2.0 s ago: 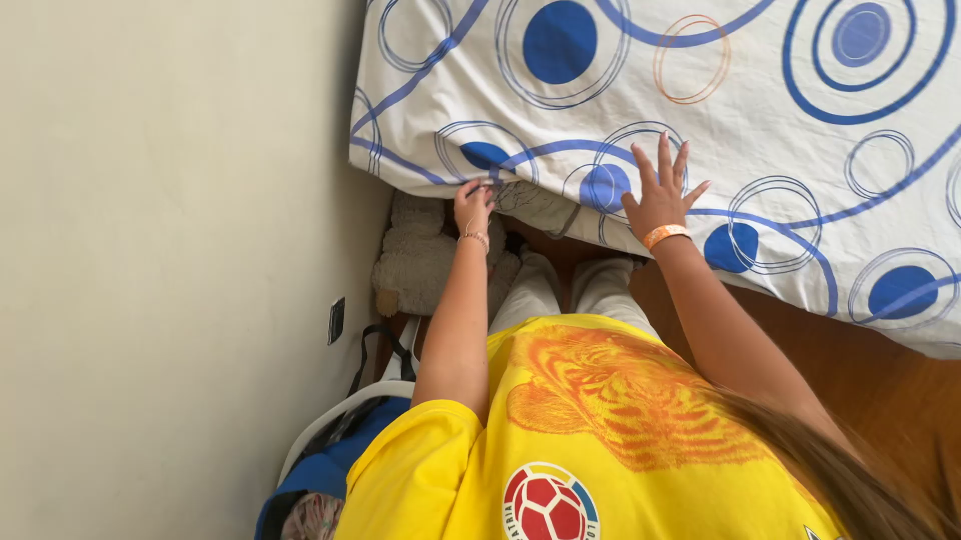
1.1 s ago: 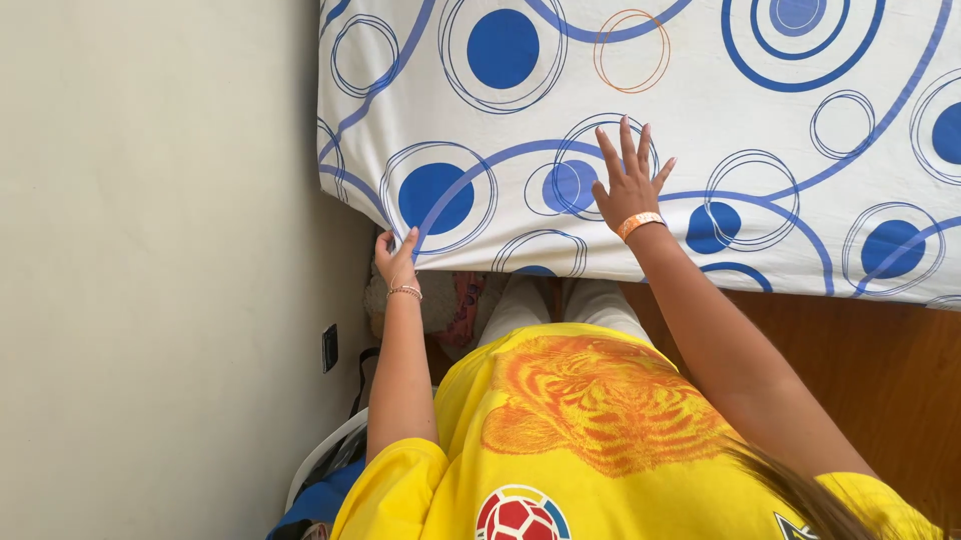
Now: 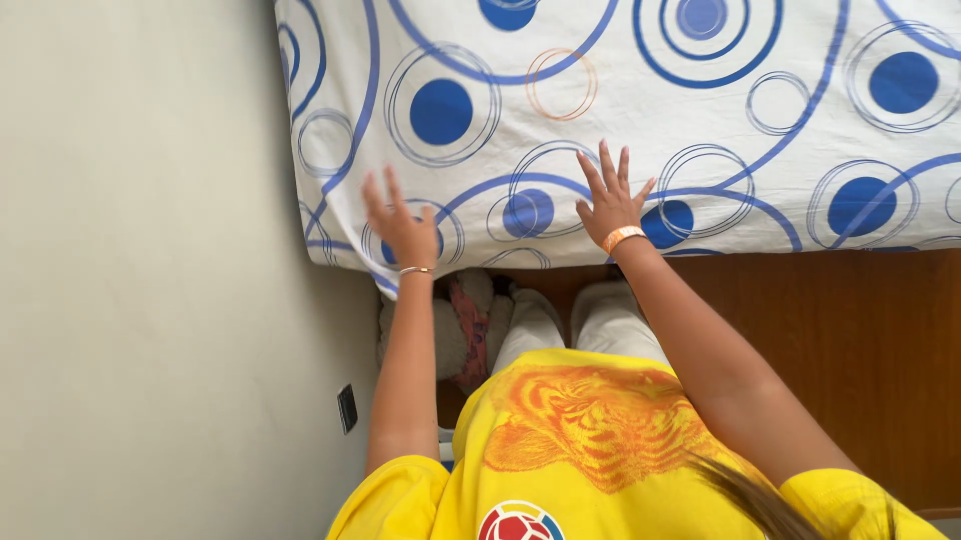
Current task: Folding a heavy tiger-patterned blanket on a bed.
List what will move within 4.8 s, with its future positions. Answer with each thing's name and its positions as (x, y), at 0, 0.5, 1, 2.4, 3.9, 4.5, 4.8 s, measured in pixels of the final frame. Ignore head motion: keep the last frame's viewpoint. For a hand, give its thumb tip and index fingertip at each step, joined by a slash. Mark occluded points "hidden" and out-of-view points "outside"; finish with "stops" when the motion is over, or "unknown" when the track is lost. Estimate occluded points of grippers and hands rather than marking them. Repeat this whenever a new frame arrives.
left hand: (420, 209)/(381, 167) (659, 239)/(689, 177) outside outside outside outside outside
right hand: (577, 204)/(577, 154) (788, 242)/(817, 194) outside outside outside outside outside

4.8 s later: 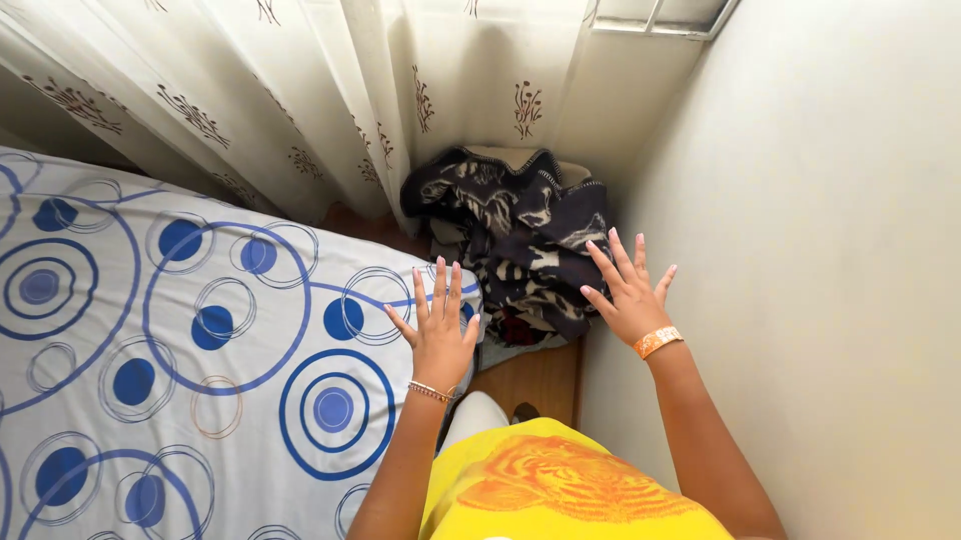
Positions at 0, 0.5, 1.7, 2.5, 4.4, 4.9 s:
dark tiger-patterned blanket: (522, 240) (522, 240) (524, 226) (499, 215) (277, 179) (322, 285)
left hand: (476, 320)/(455, 268) (498, 202)/(485, 153) (508, 202)/(491, 161) (528, 219)/(478, 169) (59, 254)/(26, 270) (157, 349)/(123, 364)
right hand: (584, 290)/(587, 247) (564, 197)/(569, 153) (537, 208)/(550, 211) (492, 175)/(501, 177) outside (116, 254)/(124, 213)

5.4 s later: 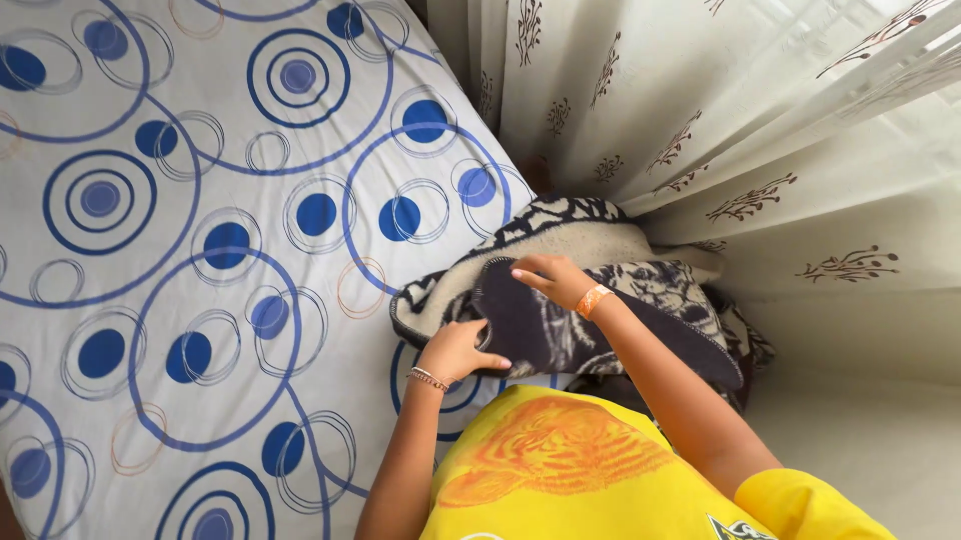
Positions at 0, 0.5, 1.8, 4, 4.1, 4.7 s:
dark tiger-patterned blanket: (586, 307) (570, 314) (608, 314) outside outside outside
left hand: (507, 363)/(484, 315) (488, 366)/(445, 347) (650, 356)/(624, 347) outside outside outside
right hand: (514, 281)/(516, 273) (573, 323)/(572, 283) (651, 371)/(649, 345) unknown

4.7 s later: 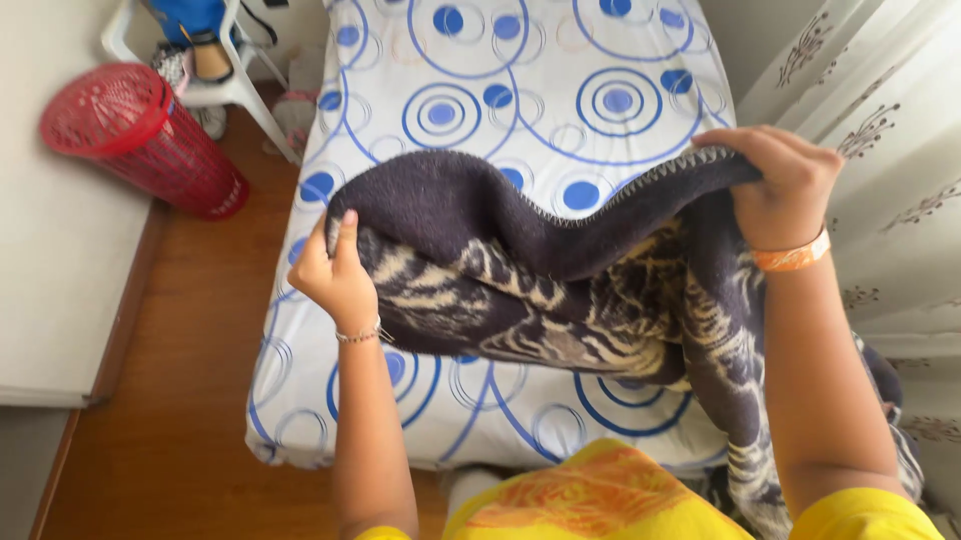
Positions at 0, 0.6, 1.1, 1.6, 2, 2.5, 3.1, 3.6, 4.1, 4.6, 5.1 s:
dark tiger-patterned blanket: (601, 293) (430, 291) (501, 389) (647, 395) (647, 395) (647, 395) (647, 395) (647, 395) (634, 383) (621, 362) (615, 362)
left hand: (347, 210)/(331, 204) (215, 200)/(204, 191) (306, 234)/(299, 222) (387, 336)/(375, 287) (355, 382)/(352, 329) (389, 361)/(390, 323) (437, 404)/(478, 403) (487, 398)/(494, 399) (483, 408)/(485, 410) (495, 222)/(491, 219) (487, 238)/(473, 220)
right hand: (733, 157)/(707, 138) (472, 157)/(438, 134) (486, 261)/(458, 233) (492, 339)/(508, 293) (477, 401)/(513, 346) (460, 423)/(492, 375) (533, 386)/(556, 343) (590, 370)/(592, 326) (577, 355)/(583, 322) (573, 317)/(572, 308) (575, 306)/(584, 291)

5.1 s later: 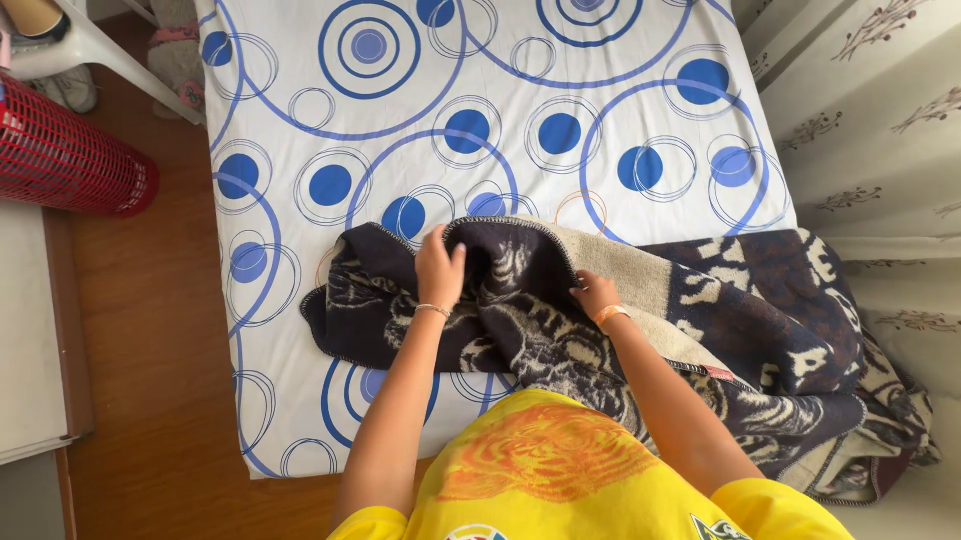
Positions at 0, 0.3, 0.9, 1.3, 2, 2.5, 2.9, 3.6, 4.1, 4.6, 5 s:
dark tiger-patterned blanket: (616, 330) (610, 324) (601, 293) (464, 268) stops
left hand: (463, 248)/(443, 227) (496, 271)/(476, 231) (511, 277)/(504, 232) (497, 305)/(476, 246) (364, 390)/(302, 354) (212, 490)/(167, 467) (100, 482)/(51, 461) outside outside (71, 241)/(71, 202) (162, 248)/(180, 229)
right hand: (570, 290)/(577, 270) (584, 203)/(581, 194) (605, 121)/(605, 107) (552, 208)/(555, 157) (391, 355)/(371, 301) (257, 428)/(242, 379) (191, 413)/(174, 367) (38, 404)/(36, 354) (72, 321)/(81, 279) (143, 267)/(172, 244) (215, 294)/(245, 294)

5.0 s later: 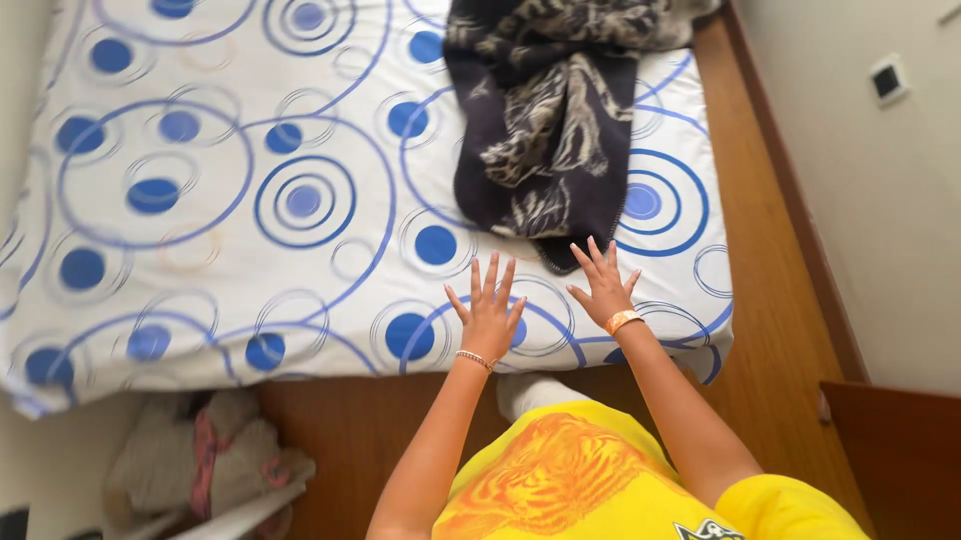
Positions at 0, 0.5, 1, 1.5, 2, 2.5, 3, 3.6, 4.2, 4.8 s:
dark tiger-patterned blanket: (548, 105) (548, 105) (548, 105) (528, 83) (516, 62) (500, 57) (464, 81) (413, 120) (378, 161) (311, 182)
left hand: (522, 302)/(510, 262) (523, 244)/(522, 208) (543, 257)/(553, 208) (533, 240)/(547, 206) (511, 206)/(519, 205) (476, 219)/(477, 209) (439, 229)/(439, 223) (381, 242)/(378, 237) (340, 292)/(336, 290) (248, 293)/(244, 289)
right hand: (564, 290)/(570, 248) (543, 260)/(554, 220) (559, 244)/(574, 200) (550, 222)/(548, 214) (526, 223)/(524, 216) (477, 222)/(482, 217) (442, 235)/(446, 228) (376, 250)/(382, 245) (338, 301)/(346, 294) (244, 303)/(254, 296)

